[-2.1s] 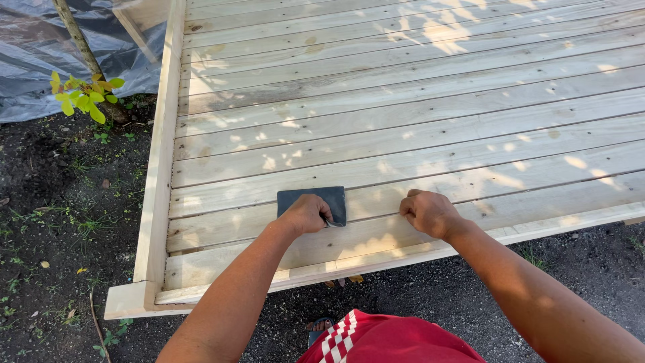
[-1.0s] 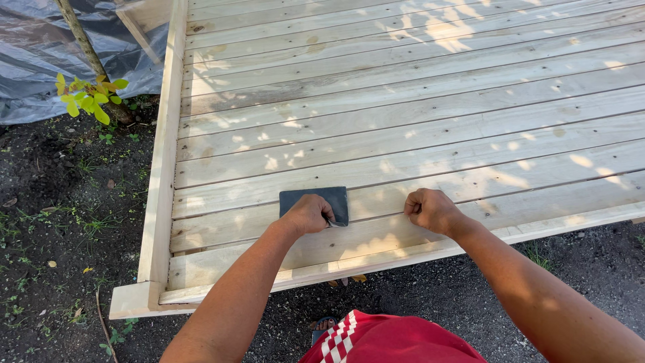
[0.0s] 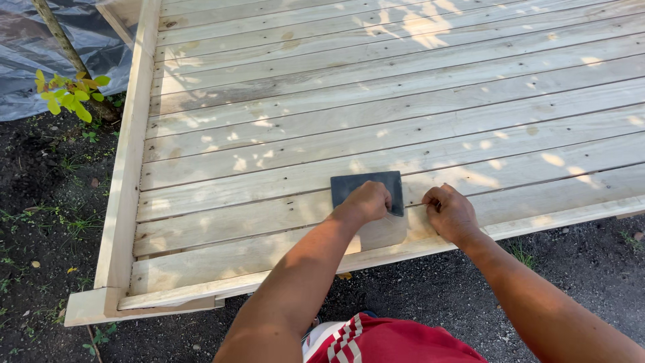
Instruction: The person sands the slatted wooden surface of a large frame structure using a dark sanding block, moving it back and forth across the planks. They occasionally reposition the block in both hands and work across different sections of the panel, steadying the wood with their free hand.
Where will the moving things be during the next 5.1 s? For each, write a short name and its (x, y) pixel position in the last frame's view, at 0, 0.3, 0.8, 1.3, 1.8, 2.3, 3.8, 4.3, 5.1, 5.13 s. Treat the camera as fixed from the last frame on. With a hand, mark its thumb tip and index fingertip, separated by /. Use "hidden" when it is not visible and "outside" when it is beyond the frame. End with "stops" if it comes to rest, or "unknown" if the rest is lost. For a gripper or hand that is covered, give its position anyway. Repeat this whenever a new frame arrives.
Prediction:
dark gray sandpaper sheet: (367, 196) (326, 204) (399, 194) (383, 199) (357, 203) (340, 208) (327, 196) (329, 197) (343, 202) (343, 201)
left hand: (374, 209)/(386, 209) (325, 219)/(339, 220) (408, 211)/(417, 210) (391, 214)/(402, 212) (366, 217)/(376, 217) (344, 222)/(356, 220) (352, 203)/(353, 196) (352, 204)/(354, 198) (361, 218)/(368, 212) (361, 218)/(368, 212)
right hand: (428, 205)/(425, 202) (431, 209)/(429, 206) (441, 205)/(437, 205) (437, 209)/(433, 208) (435, 209)/(430, 208) (433, 213)/(429, 211) (384, 232)/(378, 227) (378, 228)/(373, 226) (380, 226)/(376, 208) (379, 224)/(376, 209)

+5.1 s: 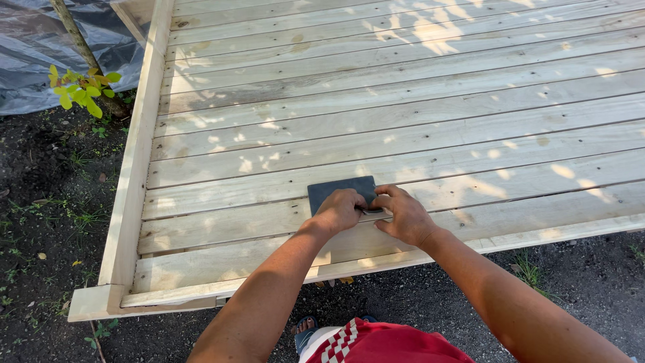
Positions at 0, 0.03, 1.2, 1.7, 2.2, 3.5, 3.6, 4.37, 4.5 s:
dark gray sandpaper sheet: (342, 198) (342, 197) (347, 200) (346, 198) (357, 197) (351, 210) (351, 212) (350, 204) (343, 213)
left hand: (359, 214)/(367, 209) (359, 214)/(367, 209) (362, 216)/(370, 212) (355, 211)/(360, 205) (335, 206)/(335, 193) (332, 213)/(337, 205) (329, 214)/(334, 206) (365, 214)/(358, 213) (363, 234)/(348, 229)
right hand: (379, 223)/(375, 204) (378, 221)/(375, 206) (378, 219)/(376, 214) (393, 214)/(371, 189) (375, 214)/(379, 213) (383, 224)/(390, 223) (382, 226)/(389, 223) (417, 201)/(416, 186) (424, 211)/(426, 198)

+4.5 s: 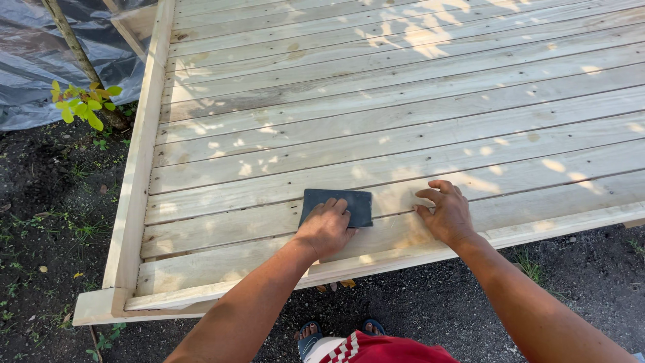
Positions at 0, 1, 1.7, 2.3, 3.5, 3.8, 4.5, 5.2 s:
dark gray sandpaper sheet: (337, 209) (323, 205) (321, 219) (321, 209) (324, 211) (325, 211) (323, 210) (328, 218)
left hand: (356, 229)/(342, 224) (350, 221)/(347, 218) (355, 221)/(360, 218) (354, 216)/(357, 210) (361, 218)/(364, 216) (363, 222)/(365, 217) (355, 224)/(360, 218) (369, 225)/(370, 227)

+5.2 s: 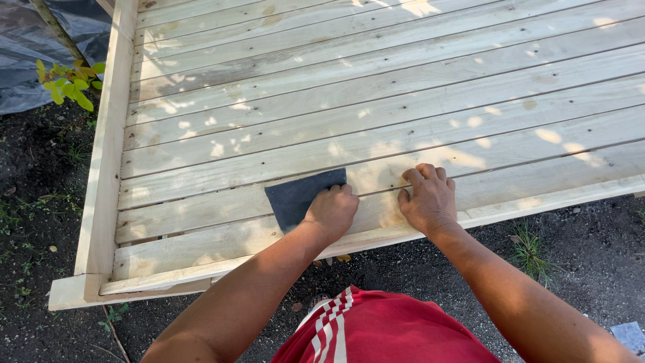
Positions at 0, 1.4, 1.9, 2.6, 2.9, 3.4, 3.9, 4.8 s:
dark gray sandpaper sheet: (306, 200) (286, 197) (279, 196) (285, 192) (311, 185) (289, 187) (298, 187) (321, 151)
left hand: (349, 206)/(351, 207) (329, 209)/(331, 205) (322, 197)/(322, 195) (309, 205)/(315, 204) (345, 194)/(354, 192) (315, 210)/(322, 206) (315, 204)/(328, 203) (314, 127)/(320, 125)
right hand: (403, 193)/(406, 179) (398, 191)/(402, 179) (396, 189)/(398, 177) (397, 188)/(399, 176) (396, 188)/(399, 175) (398, 183)/(397, 176) (408, 174)/(402, 171) (338, 170)/(336, 151)

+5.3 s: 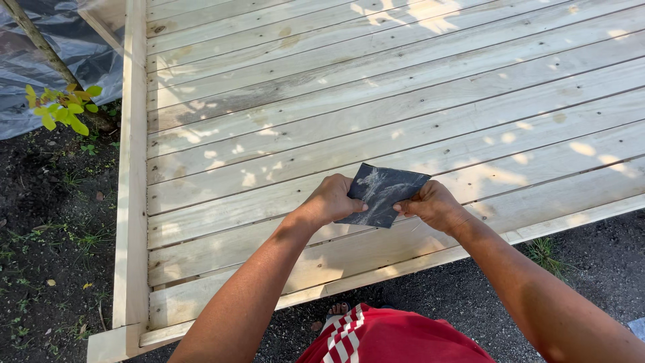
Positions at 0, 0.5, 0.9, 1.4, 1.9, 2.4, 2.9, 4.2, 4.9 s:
dark gray sandpaper sheet: (383, 196) (383, 200) (388, 204) (386, 220) (403, 245) (410, 241) (401, 223) (389, 220) (436, 208)
left hand: (366, 208)/(363, 204) (365, 208)/(366, 206) (369, 213)/(368, 212) (368, 239)/(362, 240) (373, 267)/(373, 259) (372, 249)/(389, 241) (373, 233)/(374, 237) (372, 231)/(366, 227) (397, 223)/(391, 219)
right hand: (396, 205)/(393, 201) (393, 204)/(391, 202) (397, 209)/(396, 207) (394, 228)/(392, 223) (403, 251)/(406, 244) (405, 248)/(396, 232) (410, 228)/(412, 221) (407, 229)/(414, 212) (443, 215)/(450, 201)

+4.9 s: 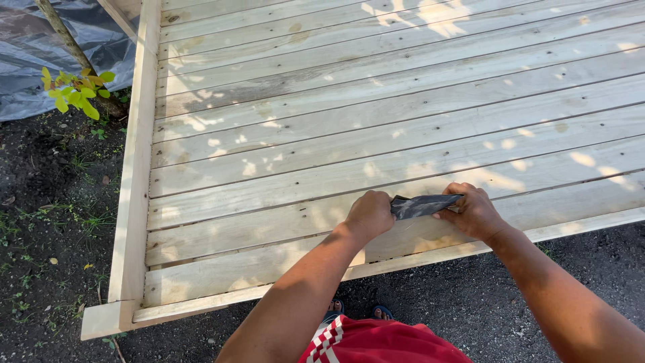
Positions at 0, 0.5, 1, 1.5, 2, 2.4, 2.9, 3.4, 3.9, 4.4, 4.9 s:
dark gray sandpaper sheet: (423, 206) (406, 214) (393, 165) (315, 187) (335, 181) (225, 170) (169, 185) (197, 172) (181, 179) (198, 180) (197, 184)
left hand: (383, 218)/(378, 214) (364, 224)/(362, 221) (358, 174)/(362, 158) (326, 199)/(327, 175) (338, 195)/(342, 172) (251, 175)/(242, 154) (199, 187)/(191, 168) (223, 178)/(214, 156) (211, 179)/(207, 162) (224, 189)/(217, 167) (222, 191)/(216, 169)
right hand: (429, 213)/(438, 200) (418, 224)/(418, 214) (400, 180)/(402, 162) (389, 171)/(398, 151) (384, 169)/(399, 147) (379, 168)/(396, 147) (377, 170)/(392, 148) (369, 171)/(386, 149) (318, 169)/(338, 144) stops

